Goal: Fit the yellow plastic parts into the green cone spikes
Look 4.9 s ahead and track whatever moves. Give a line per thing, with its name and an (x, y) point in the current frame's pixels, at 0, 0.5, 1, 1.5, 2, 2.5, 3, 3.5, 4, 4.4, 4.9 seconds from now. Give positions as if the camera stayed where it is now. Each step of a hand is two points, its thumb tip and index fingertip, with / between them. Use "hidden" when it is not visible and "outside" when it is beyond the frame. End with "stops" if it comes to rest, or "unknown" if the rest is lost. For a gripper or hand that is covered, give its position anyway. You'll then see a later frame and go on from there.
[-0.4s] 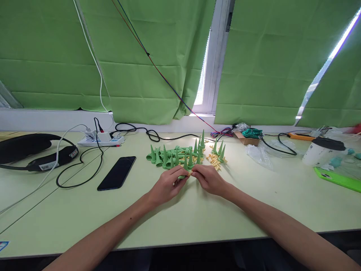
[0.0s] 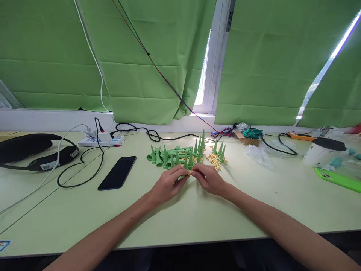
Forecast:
green cone spike: (182, 177) (182, 177) (182, 177) (181, 177) (183, 176) (183, 176) (183, 177) (184, 177) (187, 176) (190, 178) (201, 170)
left hand: (187, 177)/(191, 176) (187, 177)/(191, 176) (187, 176)/(191, 175) (187, 176)/(191, 176) (189, 177)/(191, 177) (188, 177)/(190, 179) (188, 177)/(190, 178) (188, 178)/(189, 179) (187, 185)/(191, 177) (192, 184)/(191, 172) (194, 188)/(192, 194)
right hand: (193, 172)/(195, 177) (193, 172)/(193, 176) (192, 171)/(192, 176) (193, 173)/(193, 177) (193, 172)/(196, 179) (192, 173)/(199, 180) (192, 173)/(198, 179) (192, 170)/(194, 176) (188, 179)/(190, 181) (192, 174)/(198, 179) (203, 161)/(209, 168)

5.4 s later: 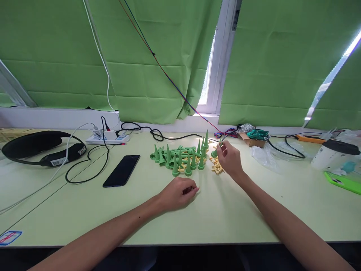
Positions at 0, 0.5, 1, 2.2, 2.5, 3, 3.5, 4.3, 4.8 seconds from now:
left hand: (197, 189)/(193, 196) (196, 190)/(192, 197) (196, 191)/(191, 198) (195, 192)/(190, 199) (195, 191)/(190, 199) (195, 191)/(190, 199) (196, 191)/(190, 198) (183, 173)/(174, 170) (189, 172)/(181, 159)
right hand: (218, 146)/(218, 149) (214, 146)/(213, 148) (214, 148)/(212, 152) (200, 147)/(201, 150) (196, 138)/(196, 137) (191, 153)/(187, 152) (186, 150)/(185, 148) (201, 164)/(200, 163) (200, 167)/(203, 175)

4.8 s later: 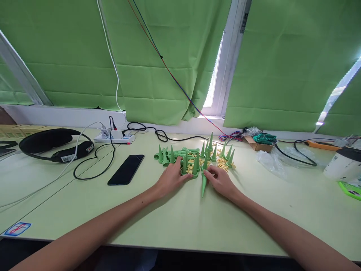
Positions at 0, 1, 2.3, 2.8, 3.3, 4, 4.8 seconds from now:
green cone spike: (204, 181) (197, 177) (192, 172) stops
small yellow plastic part: hidden hidden hidden hidden hidden (218, 167) (209, 178)
left hand: (193, 174)/(185, 160) (196, 181)/(192, 172) (192, 181)/(186, 184) (193, 175)/(186, 183) (192, 174)/(187, 179) (192, 175)/(186, 180) (194, 178)/(191, 175)
right hand: (205, 170)/(207, 178) (204, 168)/(209, 179) (221, 171)/(220, 172) (218, 173)/(217, 170) (218, 172)/(218, 172) (217, 168)/(218, 172) (209, 169)/(211, 175)

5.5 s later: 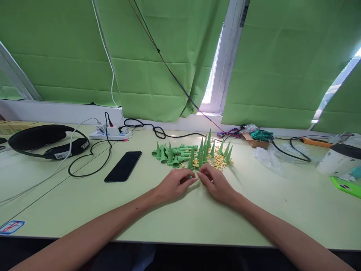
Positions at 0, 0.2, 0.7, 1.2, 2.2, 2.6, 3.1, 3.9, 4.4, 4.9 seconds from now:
green cone spike: (190, 178) (190, 177) (189, 175) (189, 173) (190, 173) (191, 174) (192, 175) (192, 175) (193, 174) (195, 167)
left hand: (196, 179)/(195, 183) (196, 179)/(197, 183) (194, 176)/(195, 180) (189, 166)/(186, 164) (192, 169)/(185, 176) (193, 171)/(185, 177) (195, 173)/(185, 179) (195, 176)/(186, 181) (195, 178)/(196, 175) (190, 165)/(188, 181)
right hand: (199, 174)/(201, 178) (199, 173)/(201, 177) (198, 174)/(199, 179) (200, 172)/(201, 178) (201, 171)/(202, 176) (200, 172)/(201, 178) (199, 173)/(200, 179) (198, 173)/(200, 180) (198, 171)/(201, 180) (203, 165)/(205, 173)

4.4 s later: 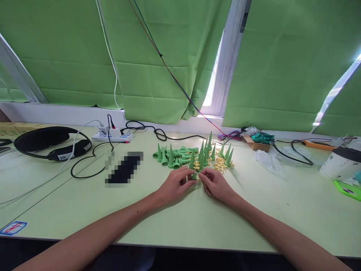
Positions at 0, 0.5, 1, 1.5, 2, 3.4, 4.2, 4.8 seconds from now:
green cone spike: (194, 177) (196, 170) (198, 181) (194, 176) (190, 175) stops
left hand: (196, 181)/(196, 178) (191, 168)/(189, 184) (195, 173)/(189, 186) (194, 178)/(192, 171) (183, 176)/(194, 172) (196, 176)/(185, 177) (193, 178)/(194, 175) (192, 174)/(195, 171)
right hand: (198, 174)/(202, 182) (203, 168)/(206, 175) (202, 171)/(204, 178) (199, 168)/(202, 177) (196, 168)/(198, 176) (199, 172)/(198, 178) (199, 171)/(202, 179) (197, 170)/(198, 178)

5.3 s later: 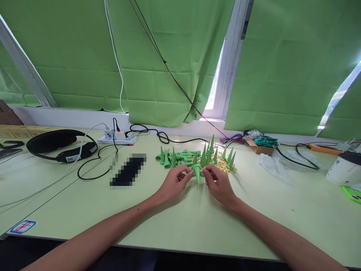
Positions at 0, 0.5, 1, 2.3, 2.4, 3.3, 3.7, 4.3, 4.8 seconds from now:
green cone spike: (197, 172) (198, 178) (196, 183) (196, 177) (196, 176) (195, 177) (195, 180) (195, 179) (197, 175)
left hand: (195, 172)/(192, 178) (195, 171)/(193, 186) (196, 174)/(191, 179) (196, 183)/(196, 173) (196, 182)/(192, 173) (196, 172)/(192, 181) (198, 180)/(194, 182) (197, 184)/(198, 179) (194, 171)/(193, 183)
right hand: (205, 170)/(205, 177) (203, 172)/(203, 180) (202, 173)/(202, 180) (202, 174)/(208, 184) (203, 173)/(208, 183) (202, 175)/(204, 184) (201, 175)/(208, 186) (201, 174)/(208, 185) (204, 170)/(208, 180)

